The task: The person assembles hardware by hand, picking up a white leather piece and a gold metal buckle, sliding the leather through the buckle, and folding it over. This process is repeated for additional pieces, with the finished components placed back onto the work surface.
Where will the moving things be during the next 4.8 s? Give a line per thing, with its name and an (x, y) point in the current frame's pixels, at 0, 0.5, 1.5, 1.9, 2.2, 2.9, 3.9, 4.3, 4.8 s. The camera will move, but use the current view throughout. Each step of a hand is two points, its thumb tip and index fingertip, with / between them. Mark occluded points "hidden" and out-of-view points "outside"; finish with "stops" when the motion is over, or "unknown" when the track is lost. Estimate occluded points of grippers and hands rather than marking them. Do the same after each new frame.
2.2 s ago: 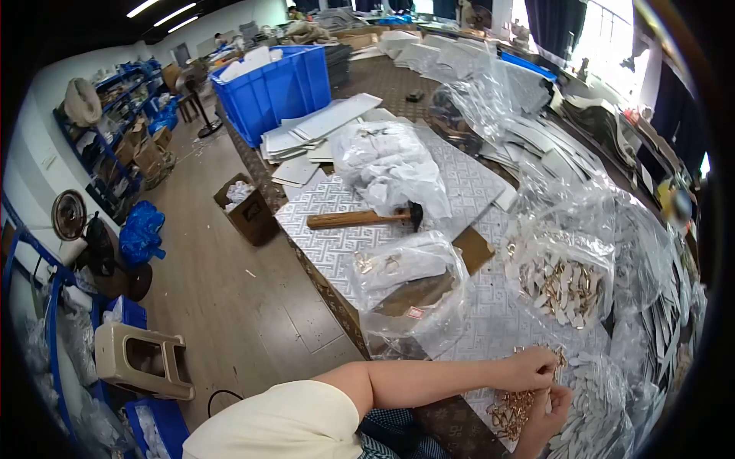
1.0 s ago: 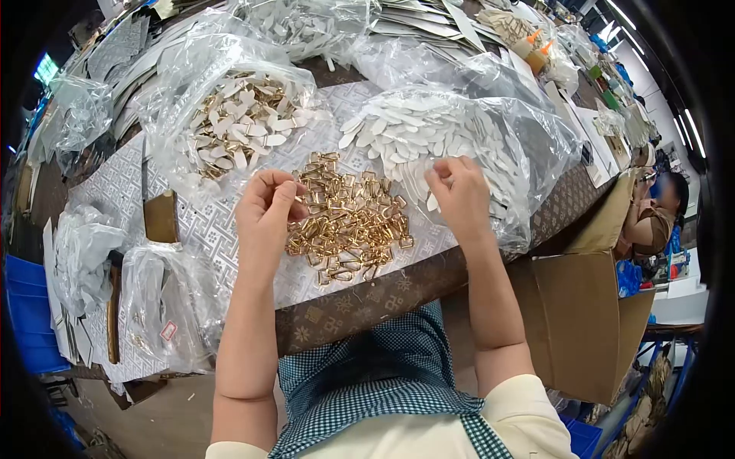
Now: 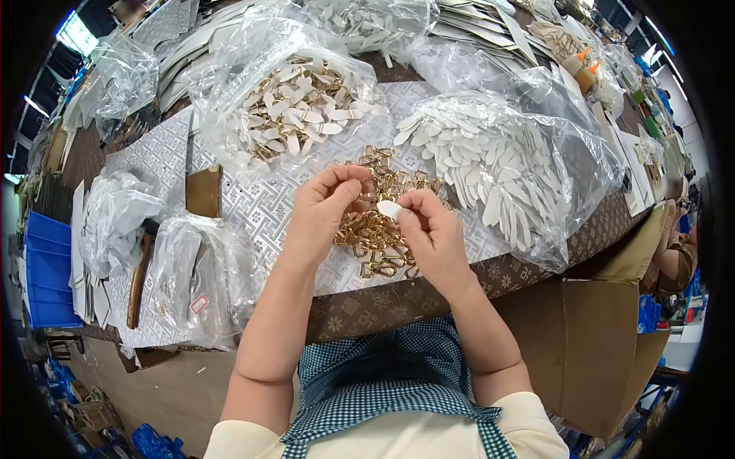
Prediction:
white leather strip: (390, 210) (394, 200) (392, 207) (390, 199) (349, 143) hidden hidden hidden hidden
gold metal buckle: (367, 195) (374, 192) (381, 205) (390, 198) (353, 141) hidden hidden hidden hidden
white leather strip: hidden hidden hidden hidden hidden hidden (478, 196) (397, 203) (407, 220)
gold metal buckle: hidden hidden hidden hidden hidden (362, 206) (375, 194) (382, 195) (389, 209)
left hand: (359, 183)/(363, 175) (369, 191)/(371, 184) (372, 201)/(373, 206) (363, 192)/(367, 197) (323, 158)/(327, 159) (362, 212)/(356, 203) (369, 192)/(370, 186) (374, 196)/(381, 181) (383, 208)/(378, 211)
right hand: (401, 213)/(402, 209) (399, 201)/(406, 196) (385, 216)/(387, 195) (385, 204)/(387, 190) (348, 151)/(353, 132) (491, 207)/(508, 201) (481, 200)/(478, 193) (408, 206)/(410, 198) (388, 224)/(394, 202)

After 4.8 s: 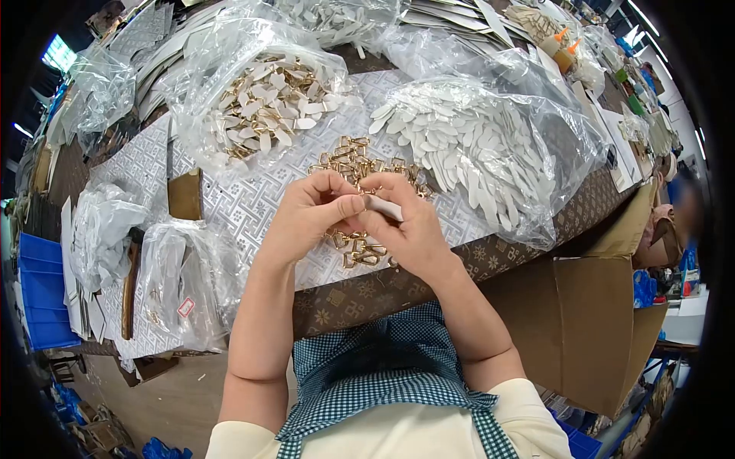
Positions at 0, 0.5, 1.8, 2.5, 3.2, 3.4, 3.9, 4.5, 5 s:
white leather strip: hidden hidden hidden (366, 166) (362, 183) (360, 184) (373, 193) (315, 140) hidden
gold metal buckle: hidden hidden (323, 170) (323, 174) (350, 180) (362, 182) (364, 190) (316, 137) hidden
left hand: (358, 196)/(354, 200) (353, 186)/(352, 195) (318, 167)/(317, 167) (321, 179)/(317, 176) (337, 177)/(334, 170) (353, 184)/(348, 177) (346, 186)/(348, 193) (294, 151)/(299, 148) (356, 190)/(350, 169)
right hand: (365, 212)/(369, 190) (358, 203)/(366, 185) (440, 176)/(442, 171) (379, 174)/(371, 164) (373, 179)/(363, 182) (373, 182)/(362, 183) (359, 200)/(360, 181) (312, 143)/(316, 126) (416, 147)/(421, 135)

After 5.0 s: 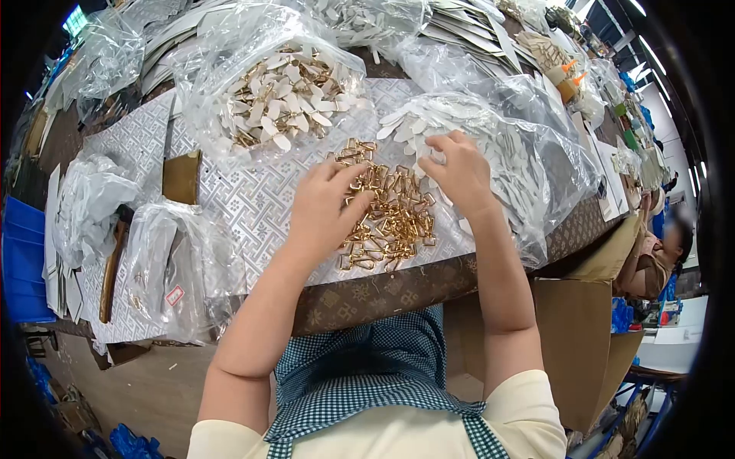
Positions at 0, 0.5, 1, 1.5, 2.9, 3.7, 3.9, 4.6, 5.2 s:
white leather strip: hidden hidden (417, 171) (416, 173) (376, 193) (377, 188) (365, 181) hidden hidden
gold metal buckle: hidden hidden hidden (345, 175) (368, 195) (371, 187) (361, 179) hidden hidden
white leather strip: hidden hidden hidden hidden hidden hidden hidden (412, 184) (376, 153)
gold metal buckle: hidden hidden hidden hidden hidden hidden hidden (363, 197) (353, 165)
left hand: (363, 193)/(359, 172) (367, 206)/(363, 193) (359, 207)/(352, 197) (351, 179)/(341, 181) (361, 189)/(363, 184) (352, 175)/(350, 183) (338, 166)/(338, 169) (365, 202)/(357, 190) (346, 180)/(353, 168)
right hand: (423, 158)/(428, 147) (427, 175)/(437, 169) (430, 183)/(432, 175) (426, 184)/(430, 182) (379, 197)/(382, 194) (364, 193)/(371, 181) (363, 188)/(368, 167) (428, 186)/(431, 180) (386, 161)/(385, 156)

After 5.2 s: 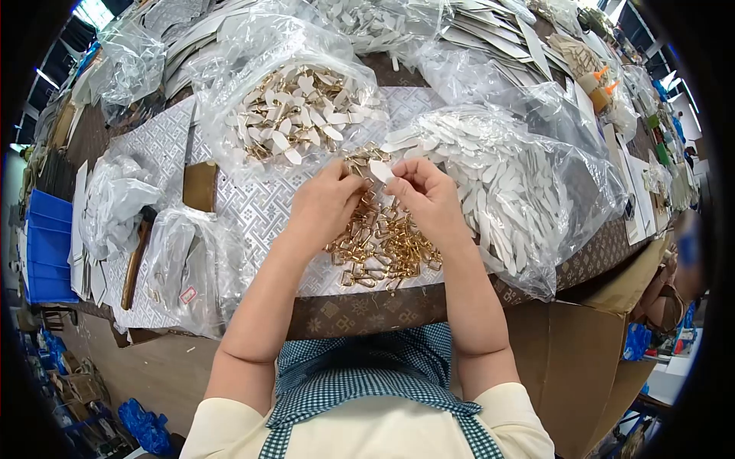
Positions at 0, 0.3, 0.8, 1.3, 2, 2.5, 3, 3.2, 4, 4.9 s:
white leather strip: (381, 172) (386, 176) (371, 195) (384, 208) (345, 165) hidden hidden hidden hidden hidden
gold metal buckle: (361, 181) (355, 181) (361, 190) (367, 206) (345, 165) hidden hidden hidden hidden hidden
white leather strip: hidden hidden hidden hidden hidden (393, 144) (395, 171) (390, 171) (360, 186) (366, 207)
gold metal buckle: hidden hidden hidden hidden hidden hidden (351, 184) (339, 182) (342, 186) (349, 203)
left hand: (353, 196)/(361, 185) (347, 190)/(346, 182) (355, 197)/(357, 189) (358, 200)/(354, 206) (309, 163)/(315, 166) (339, 185)/(338, 174) (340, 187)/(331, 184) (328, 185)/(320, 181) (335, 183)/(330, 179) (344, 196)/(340, 204)
right hand: (390, 181)/(392, 175) (396, 184)/(392, 180) (382, 199)/(372, 185) (359, 216)/(367, 196) (338, 171)/(342, 153) (407, 145)/(404, 140) (406, 175)/(404, 170) (401, 174)/(398, 166) (371, 187)/(363, 185) (348, 214)/(353, 191)

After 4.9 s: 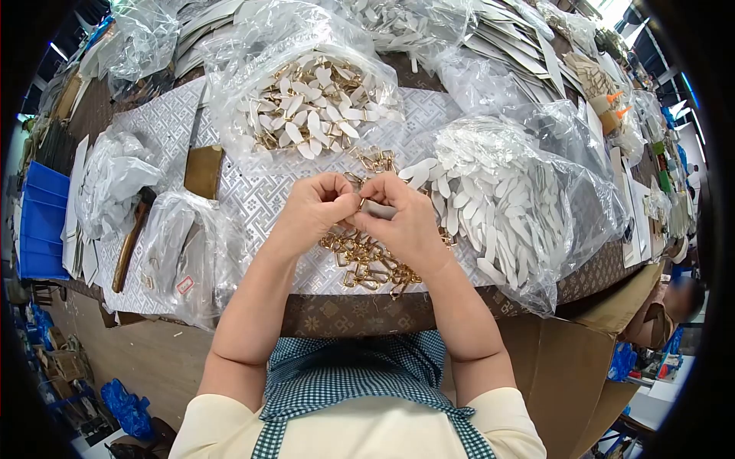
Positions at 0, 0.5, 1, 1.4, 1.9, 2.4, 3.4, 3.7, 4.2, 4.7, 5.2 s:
white leather strip: (378, 209) (374, 204) (353, 138) hidden hidden hidden hidden hidden hidden hidden hidden
gold metal buckle: (361, 203) (370, 202) (362, 139) hidden hidden hidden hidden hidden hidden hidden hidden
white leather strip: (416, 170) (416, 170) (413, 173) (410, 175) (383, 186) (389, 202) hidden hidden hidden hidden hidden
gold metal buckle: hidden hidden hidden (361, 181) (366, 184) (370, 198) hidden hidden hidden hidden hidden
white leather strip: hidden hidden hidden hidden hidden (414, 170) (414, 170) (412, 170) (394, 180) (372, 188) (372, 197)
gold metal buckle: hidden hidden hidden hidden hidden hidden hidden (369, 206) (355, 174) (363, 185) (369, 200)
left hand: (356, 196)/(352, 204) (352, 193)/(348, 199) (325, 160)/(330, 165) (357, 191)/(359, 175) (360, 186)/(356, 175) (362, 194)/(357, 196) (349, 178)/(351, 168) (367, 215)/(364, 202) (348, 183)/(343, 175) (354, 188)/(360, 178) (361, 195)/(357, 199)
right hand: (358, 214)/(365, 192) (356, 214)/(367, 198) (360, 149)/(366, 133) (413, 176)/(409, 166) (394, 181)/(389, 180) (370, 212)/(372, 186) (370, 124)/(377, 84) (418, 171)/(417, 160) (399, 173)/(392, 171) (377, 193)/(382, 185) (376, 205)/(376, 189)

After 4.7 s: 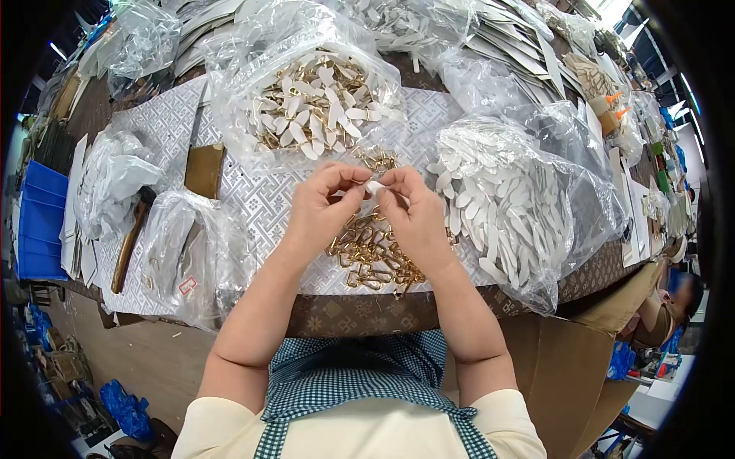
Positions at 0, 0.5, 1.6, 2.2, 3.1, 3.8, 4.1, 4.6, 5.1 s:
gold metal buckle: (366, 185) (372, 200) (382, 176) hidden hidden hidden hidden hidden hidden
white leather strip: hidden hidden hidden (443, 174) (419, 160) (382, 191) (390, 197) (386, 206) (370, 184)
gold metal buckle: hidden hidden hidden hidden (361, 206) (369, 191) (371, 194) (378, 204) (374, 185)
left hand: (357, 188)/(363, 177) (365, 195)/(360, 199) (348, 172)/(353, 182) (409, 223)/(400, 178) (355, 205)/(353, 196) (361, 190)/(358, 182) (363, 193)/(360, 191) (360, 199)/(359, 204) (348, 177)/(351, 180)
right hand: (381, 192)/(385, 185) (379, 205)/(379, 188) (373, 182)/(375, 167) (451, 175)/(447, 168) (416, 174)/(419, 171) (385, 202)/(373, 185) (381, 203)/(374, 179) (376, 208)/(375, 193) (370, 184)/(372, 174)

